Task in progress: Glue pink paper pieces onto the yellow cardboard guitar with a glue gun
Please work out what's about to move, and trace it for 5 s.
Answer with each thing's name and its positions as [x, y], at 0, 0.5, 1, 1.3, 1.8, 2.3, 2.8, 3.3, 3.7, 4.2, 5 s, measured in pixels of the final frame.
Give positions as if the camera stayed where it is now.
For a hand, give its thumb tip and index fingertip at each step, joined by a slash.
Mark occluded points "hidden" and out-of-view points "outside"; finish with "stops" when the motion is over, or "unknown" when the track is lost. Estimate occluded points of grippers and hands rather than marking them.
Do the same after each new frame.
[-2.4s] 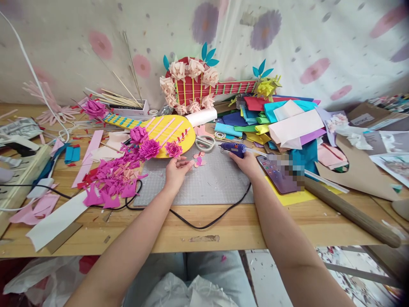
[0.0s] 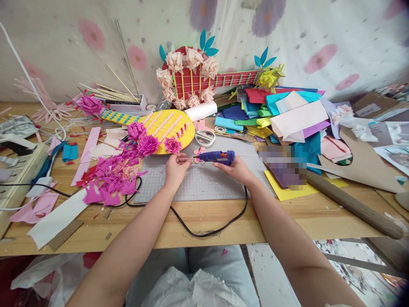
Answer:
blue hot glue gun: [219, 157] [219, 157] [229, 150] [235, 143] stops
small pale pink paper petal: [192, 159] [193, 159] [192, 158] [198, 157] [202, 150] [198, 150] [196, 146] [183, 148] hidden hidden hidden
left hand: [191, 159]/[186, 156] [192, 159]/[186, 156] [193, 158]/[186, 155] [197, 158]/[191, 157] [200, 153]/[196, 154] [198, 151]/[196, 152] [186, 150]/[179, 129] [175, 143]/[170, 122] stops
right hand: [213, 164]/[212, 162] [213, 164]/[212, 162] [222, 156]/[223, 155] [228, 146]/[233, 150] [221, 159]/[228, 161] [197, 148]/[200, 150] [197, 145]/[201, 144] [186, 147]/[185, 140] [183, 146]/[181, 140] [181, 146]/[180, 141] [180, 145]/[185, 138]

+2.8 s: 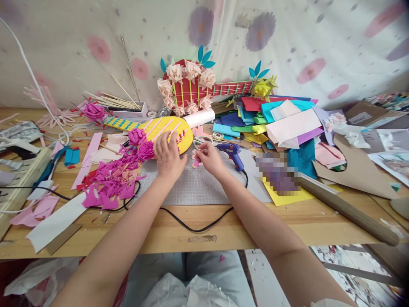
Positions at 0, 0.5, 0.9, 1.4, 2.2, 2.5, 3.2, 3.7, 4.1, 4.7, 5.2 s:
small pale pink paper petal: [194, 152] [182, 153] hidden hidden hidden hidden hidden hidden hidden hidden hidden
left hand: [184, 155]/[178, 135] [174, 148]/[169, 128] [173, 149]/[167, 130] [173, 148]/[166, 130] [173, 147]/[167, 130] [172, 147]/[167, 130] [170, 146]/[165, 130] [194, 171]/[199, 158] [196, 170]/[201, 153] [195, 171]/[197, 154] [195, 171]/[196, 153]
right hand: [195, 150]/[199, 150] [184, 152]/[184, 146] [181, 152]/[180, 145] [180, 152]/[179, 146] [179, 150]/[183, 144] [178, 150]/[184, 144] [187, 155]/[190, 149] [213, 167]/[217, 164] [208, 163]/[205, 162] [207, 164]/[205, 162] [203, 166]/[205, 165]

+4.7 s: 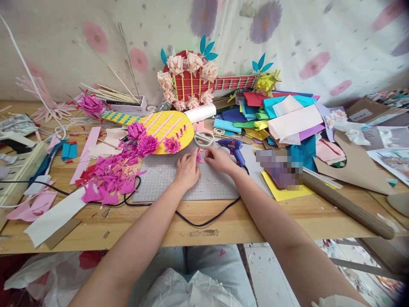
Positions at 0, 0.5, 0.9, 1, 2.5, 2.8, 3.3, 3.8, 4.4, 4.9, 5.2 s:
blue hot glue gun: [233, 145] [233, 145] [233, 145] [233, 145] [234, 147] [233, 145] [222, 154] [221, 154] [221, 154] [222, 152] [232, 147]
left hand: [196, 167]/[198, 149] [196, 166]/[197, 148] [195, 166]/[198, 149] [195, 166]/[199, 148] [197, 158]/[189, 154] [197, 158]/[188, 154] [195, 157]/[188, 153] [196, 157]/[188, 153] stops
right hand: [208, 159]/[206, 158] [204, 161]/[206, 161] [205, 160]/[206, 158] [204, 162]/[206, 161] [235, 155]/[240, 152] [226, 150]/[231, 154] [216, 162]/[220, 162] [216, 162]/[222, 164] [216, 161]/[220, 162] [216, 160]/[220, 161] [225, 153]/[229, 158]

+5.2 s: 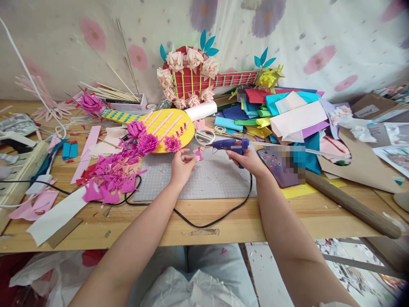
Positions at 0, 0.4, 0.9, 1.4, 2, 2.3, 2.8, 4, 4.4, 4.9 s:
small pale pink paper petal: [197, 158] [196, 152] [150, 141] [169, 144] [169, 145] [181, 148] [186, 155] hidden hidden hidden
left hand: [199, 157]/[189, 152] [193, 154]/[185, 148] [150, 139]/[137, 138] [169, 143]/[157, 144] [169, 143]/[158, 148] [172, 144]/[159, 141] [172, 155]/[172, 128] [173, 145]/[173, 122] [172, 146]/[173, 123] [172, 151]/[175, 127]
right hand: [226, 151]/[230, 157] [232, 146]/[238, 151] [235, 161]/[250, 162] [182, 150]/[188, 151] [168, 147]/[172, 147] [180, 145]/[184, 145] [183, 153]/[194, 151] [172, 151]/[182, 146] [175, 146]/[186, 145] [177, 145]/[186, 144]

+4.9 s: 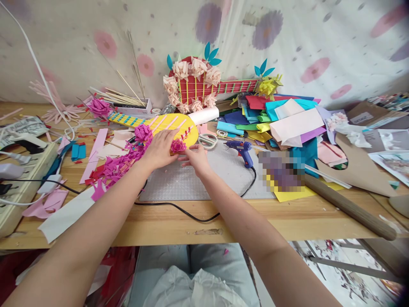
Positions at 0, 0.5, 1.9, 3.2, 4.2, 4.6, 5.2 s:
left hand: [177, 153]/[180, 131] [176, 152]/[181, 131] [199, 162]/[201, 159] [191, 166]/[198, 154] [202, 163]/[203, 155] stops
right hand: [182, 147]/[191, 147] [184, 150]/[192, 147] [213, 160]/[209, 155] [209, 165]/[203, 158] [222, 158]/[220, 158] [205, 161]/[205, 156] [208, 158]/[210, 157]

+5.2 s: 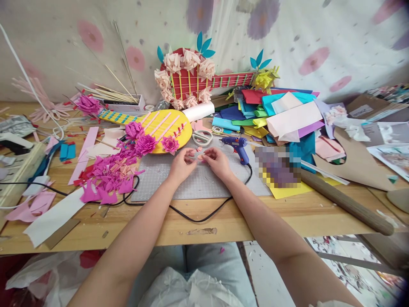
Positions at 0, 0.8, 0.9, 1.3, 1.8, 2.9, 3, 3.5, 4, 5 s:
blue hot glue gun: [238, 143] [238, 143] [238, 143] [238, 143] hidden [219, 154] [219, 154] [219, 153] [221, 152] [232, 141]
right hand: [202, 156]/[204, 154] [206, 157]/[203, 152] [208, 156]/[205, 153] [217, 157]/[218, 158] unknown

